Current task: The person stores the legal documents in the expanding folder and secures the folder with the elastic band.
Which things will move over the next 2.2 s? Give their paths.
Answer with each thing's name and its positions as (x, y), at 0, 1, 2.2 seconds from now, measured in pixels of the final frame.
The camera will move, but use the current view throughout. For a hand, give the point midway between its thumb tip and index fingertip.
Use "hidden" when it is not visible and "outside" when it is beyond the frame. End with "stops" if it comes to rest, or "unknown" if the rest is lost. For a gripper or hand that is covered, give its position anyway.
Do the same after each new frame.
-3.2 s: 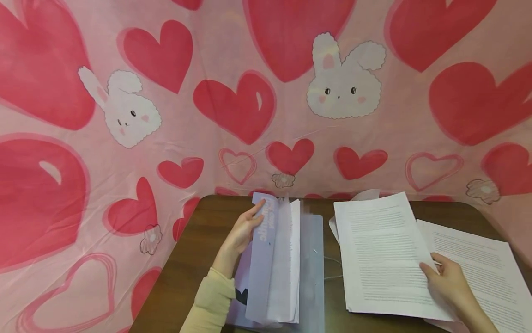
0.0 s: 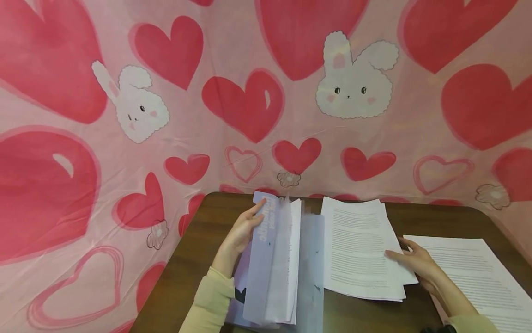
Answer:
stack of printed documents: (362, 247) hidden (393, 255)

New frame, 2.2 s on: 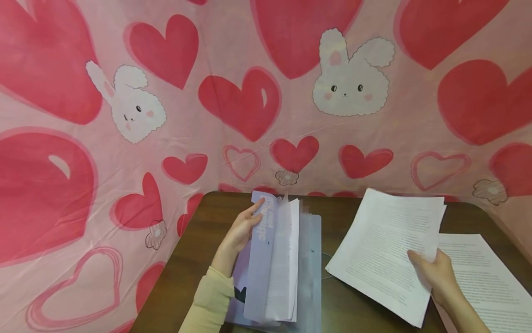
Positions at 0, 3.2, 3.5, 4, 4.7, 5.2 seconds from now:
stack of printed documents: (391, 252) (352, 277) (342, 270) (334, 268) (331, 263) (323, 265)
right hand: (417, 249) (368, 264) (361, 258) (355, 255) (357, 249) (346, 255)

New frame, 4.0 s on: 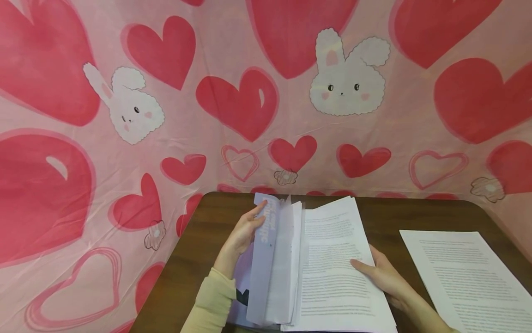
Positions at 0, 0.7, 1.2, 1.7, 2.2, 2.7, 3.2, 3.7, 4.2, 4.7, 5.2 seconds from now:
stack of printed documents: (332, 266) (329, 262) (321, 263) (317, 265) (317, 265) (314, 265) (313, 266) (314, 267) (315, 269) stops
right hand: (353, 253) (355, 248) (344, 253) (333, 254) (329, 253) (320, 256) (317, 257) (315, 259) (327, 245) (330, 242) (326, 245)

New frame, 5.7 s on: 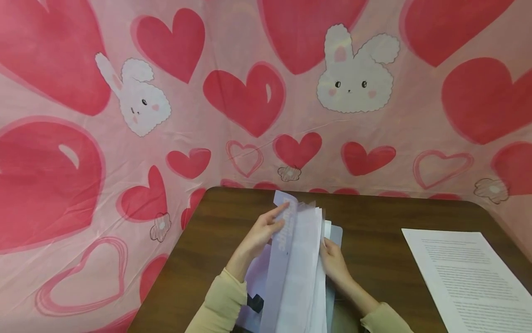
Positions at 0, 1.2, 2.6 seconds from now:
right hand: (316, 245) (371, 239) (448, 252)

